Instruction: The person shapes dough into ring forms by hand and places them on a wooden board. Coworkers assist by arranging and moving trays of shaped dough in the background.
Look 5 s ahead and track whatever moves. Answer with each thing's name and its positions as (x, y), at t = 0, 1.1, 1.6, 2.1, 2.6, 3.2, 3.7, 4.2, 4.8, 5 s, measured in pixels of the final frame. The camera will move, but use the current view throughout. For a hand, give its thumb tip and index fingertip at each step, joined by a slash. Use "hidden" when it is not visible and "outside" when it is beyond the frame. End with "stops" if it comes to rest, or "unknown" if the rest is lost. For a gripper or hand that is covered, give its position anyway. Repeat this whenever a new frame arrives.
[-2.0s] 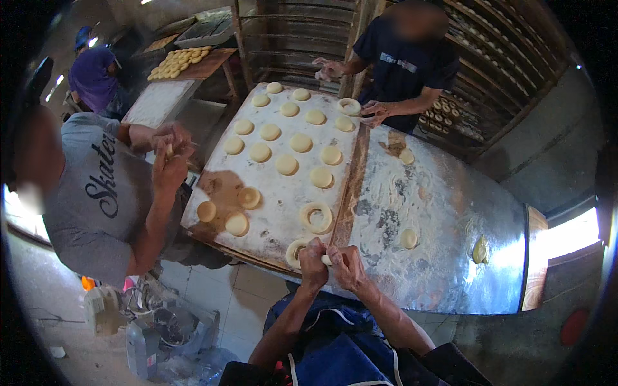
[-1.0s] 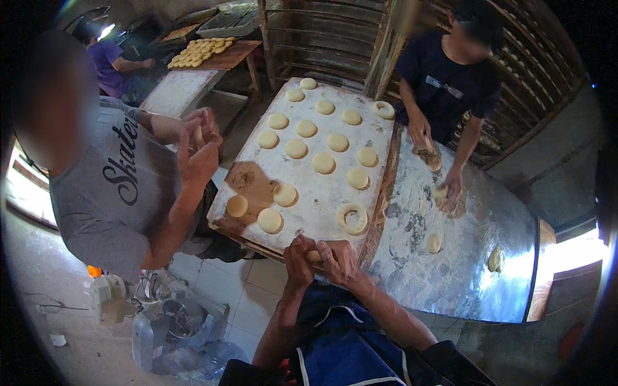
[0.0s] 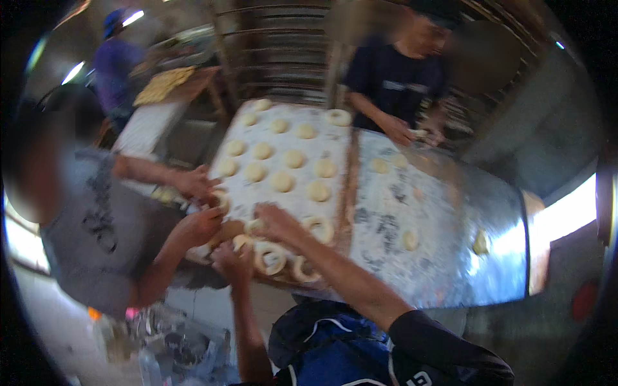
dough piece: (241, 244) (406, 263) (404, 265) (399, 263) (373, 262) (343, 259) (307, 254) (281, 224) stops
dough piece: (257, 227) (429, 260) stops
left hand: (244, 247)/(232, 246) (406, 266)/(399, 263) (400, 261)/(394, 252) (394, 249)/(388, 251) (356, 244)/(363, 257) (320, 244)/(329, 254) (276, 239)/(290, 249) (255, 210)/(256, 215) (310, 220)/(302, 211) (389, 248)/(383, 239)
right hand: (255, 232)/(258, 215) (406, 273)/(407, 265) (404, 273)/(407, 250) (403, 251)/(395, 251) (380, 254)/(374, 257) (354, 251)/(350, 254) (320, 240)/(309, 249) (294, 228)/(303, 199) (409, 246)/(416, 238) (405, 251)/(412, 245)

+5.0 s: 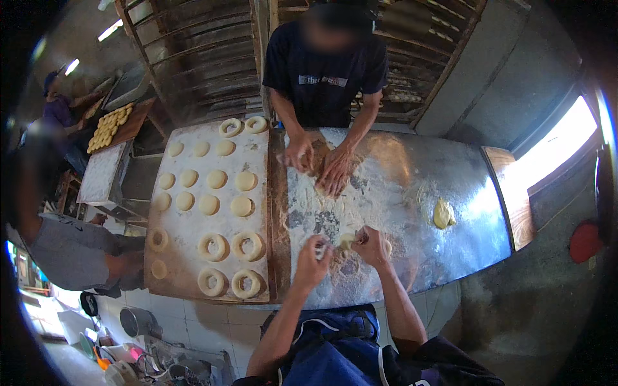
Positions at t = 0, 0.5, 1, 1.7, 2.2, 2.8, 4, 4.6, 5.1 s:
dough piece: (350, 241) (355, 249) (344, 252) (317, 260) (294, 265) (245, 274) (185, 278) stops
dough piece: (159, 269) (159, 269) (159, 269) (159, 269) (159, 269) (159, 269) (165, 269) (341, 255) (366, 243)
dough piece: (241, 206) (241, 206) (241, 206) (241, 206) (241, 206) (241, 206) (248, 205) (360, 242) hidden
left hand: (327, 247)/(321, 239) (354, 251)/(350, 246) (343, 254)/(338, 243) (286, 250)/(307, 256) (277, 253)/(285, 261) (219, 264)/(234, 272) (168, 270)/(155, 268) (337, 259)/(335, 244) (363, 249)/(360, 240)
right hand: (353, 245)/(360, 236) (359, 253)/(365, 230) (360, 233)/(348, 241) (324, 241)/(319, 262) (295, 253)/(298, 263) (248, 276)/(239, 265) (249, 210)/(251, 194) (362, 236)/(366, 229) (367, 249)/(371, 235)

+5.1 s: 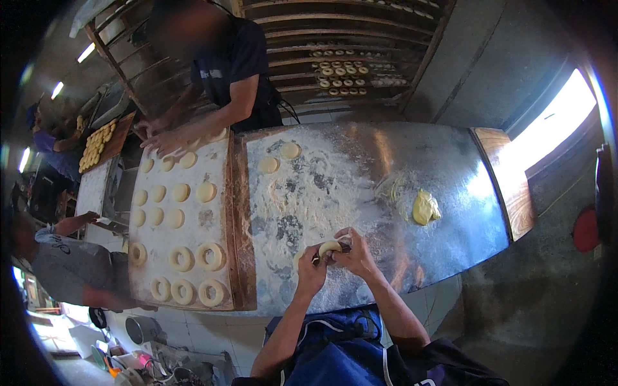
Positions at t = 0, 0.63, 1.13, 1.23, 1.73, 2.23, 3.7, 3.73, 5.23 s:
dough piece: (353, 251) (353, 251) (353, 251) (353, 251) (353, 251) (353, 251) (352, 254) (354, 251) (321, 258)
dough piece: (329, 248) (317, 252) (299, 258) (291, 260) (264, 264) (244, 258) (165, 259) (164, 255) (160, 258)
left hand: (328, 254)/(325, 244) (290, 246)/(296, 243) (290, 246)/(292, 255) (262, 246)/(280, 255) (247, 248)/(256, 258) (230, 247)/(239, 256) (155, 252)/(149, 251) (153, 251)/(147, 249) (308, 246)/(313, 248)
right hand: (333, 254)/(337, 238) (325, 235)/(316, 245) (299, 245)/(301, 257) (297, 246)/(293, 246) (266, 259)/(262, 248) (249, 260)/(250, 251) (348, 257)/(353, 243) (354, 257)/(361, 243) (334, 242)/(324, 258)

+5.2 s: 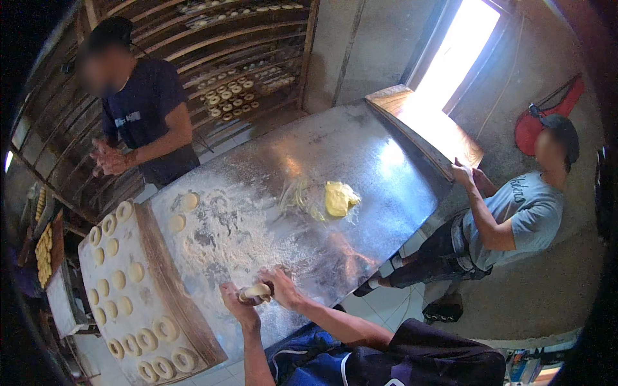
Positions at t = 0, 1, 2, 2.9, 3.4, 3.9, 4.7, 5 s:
dough piece: (255, 291) (208, 323) (135, 380) stops
dough piece: (111, 309) (111, 309) (111, 309) (114, 310) (199, 293) (218, 288) stops
dough piece: (125, 305) (125, 305) (125, 305) (131, 300) (234, 275) (244, 275) (241, 281) (237, 288)
left hand: (235, 286)/(243, 286) (191, 318)/(204, 320) outside (116, 305)/(112, 309) (201, 294)/(186, 284) (243, 280)/(241, 277) (220, 284)/(218, 277) (210, 283)/(223, 282)
right hand: (257, 273)/(259, 289) (198, 323)/(217, 327) (132, 384)/(130, 376) (130, 308)/(132, 296) (239, 278)/(238, 266) (253, 280)/(255, 267) (248, 256)/(244, 274) (239, 282)/(237, 272)

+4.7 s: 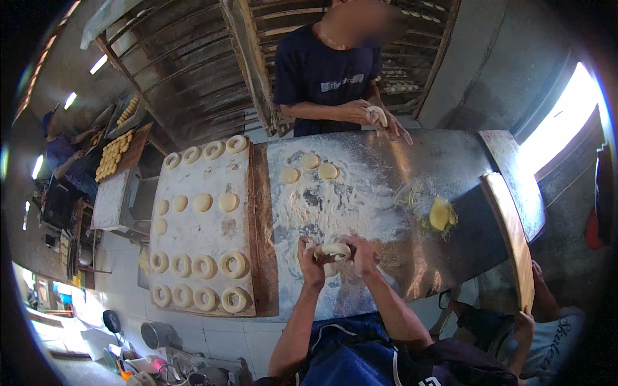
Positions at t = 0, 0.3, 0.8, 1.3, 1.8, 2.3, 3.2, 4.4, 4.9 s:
dough piece: (311, 247) (311, 247) (311, 247) (311, 247) (311, 247) (311, 247) (312, 243) (327, 254) (311, 264)
dough piece: (335, 250) (325, 255) (305, 260) (297, 264) (264, 261) (236, 231) (230, 232) stops
left hand: (316, 245)/(315, 238) (303, 241)/(315, 245) (293, 246)/(300, 252) (286, 247)/(292, 256) (247, 245)/(261, 253) (223, 219)/(220, 221) (309, 248)/(310, 245) (303, 244)/(316, 250) (300, 253)/(302, 261)
right hand: (351, 231)/(338, 245) (330, 251)/(331, 241) (306, 252)/(307, 252) (293, 255)/(301, 263) (269, 251)/(276, 259) (253, 235)/(270, 208) (314, 250)/(319, 237) (337, 234)/(332, 248) (314, 252)/(318, 260)

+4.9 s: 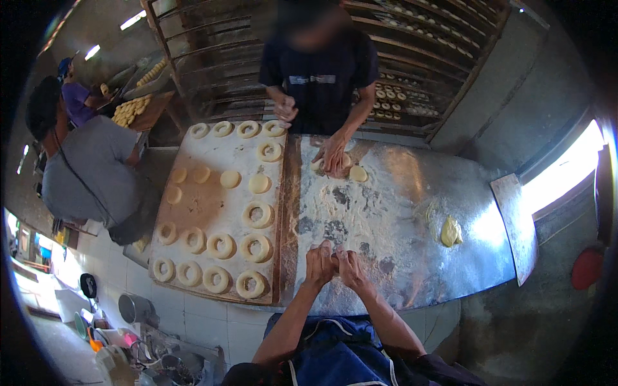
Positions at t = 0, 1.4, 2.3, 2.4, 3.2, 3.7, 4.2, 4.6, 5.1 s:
dough piece: (344, 264) (344, 264) (344, 264) (344, 264) (356, 256) (367, 262) (345, 252) (325, 254) (304, 255)
dough piece: (334, 259) (238, 228) (227, 213) (226, 213) (222, 212) stops
left hand: (327, 246)/(325, 255) (216, 213)/(224, 225) (220, 208)/(215, 205) (217, 208)/(210, 203) (354, 260)/(353, 254) (365, 268)/(360, 246) (330, 239)/(336, 247) (315, 243)/(316, 254) (284, 240)/(297, 253)
right hand: (338, 247)/(337, 256) (237, 212)/(240, 224) (371, 261)/(378, 249) (366, 266)/(371, 257) (359, 261)/(371, 244) (375, 245)/(366, 240) (363, 232)/(347, 241) (329, 244)/(327, 252) (317, 237)/(312, 251)

